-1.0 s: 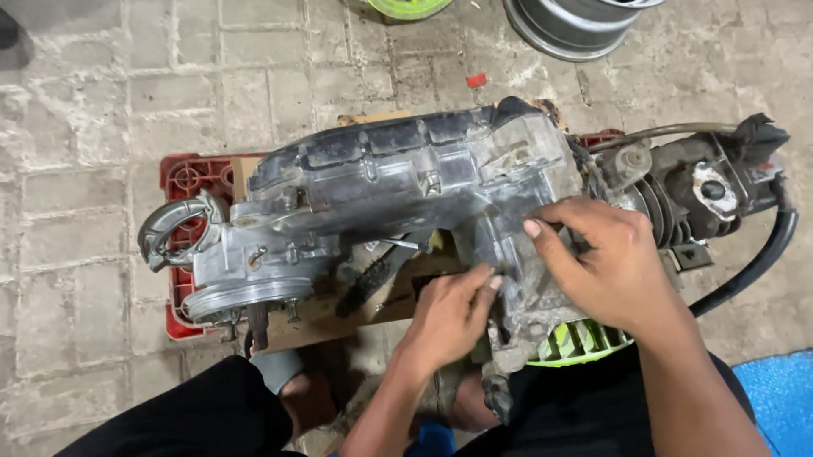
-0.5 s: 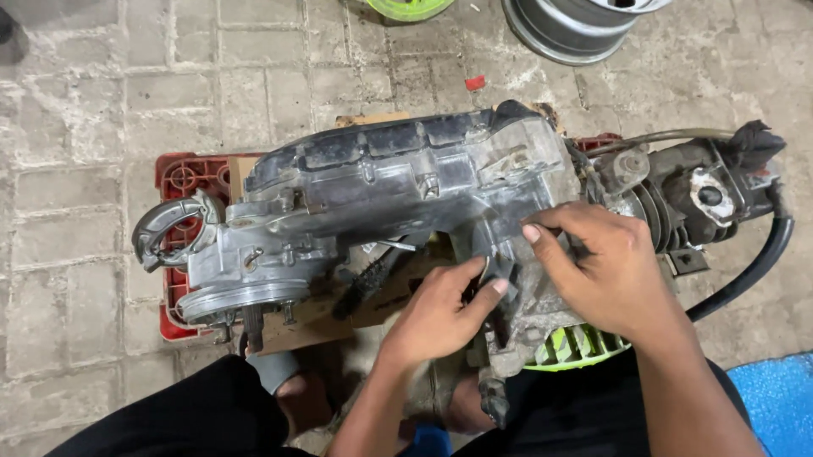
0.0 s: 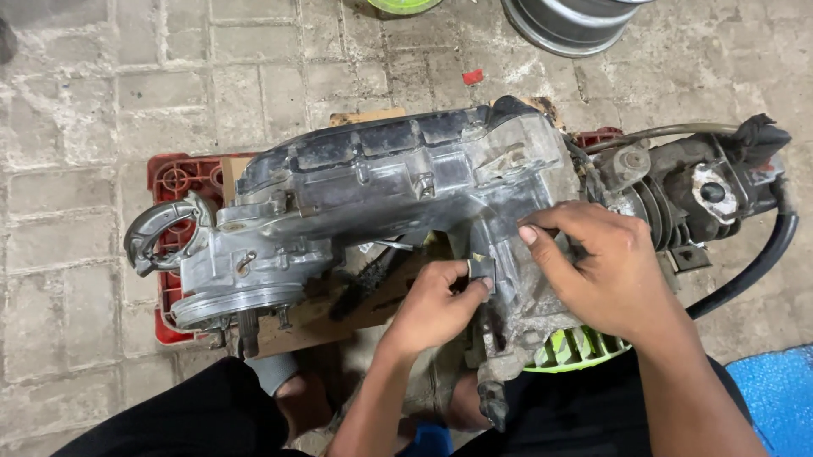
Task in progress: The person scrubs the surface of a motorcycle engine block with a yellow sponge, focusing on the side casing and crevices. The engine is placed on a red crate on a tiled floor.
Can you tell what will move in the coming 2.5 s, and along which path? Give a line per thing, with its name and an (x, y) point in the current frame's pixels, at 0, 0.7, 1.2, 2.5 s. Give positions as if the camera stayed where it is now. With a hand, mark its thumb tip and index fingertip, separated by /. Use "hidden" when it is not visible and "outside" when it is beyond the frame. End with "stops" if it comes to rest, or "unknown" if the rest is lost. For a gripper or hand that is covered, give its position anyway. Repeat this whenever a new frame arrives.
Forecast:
small yellow and gray sponge: (481, 268) (476, 252) (482, 264) (480, 248)
left hand: (487, 279)/(484, 297) (491, 264)/(484, 286) (491, 272)/(504, 259) (490, 262)/(478, 290)

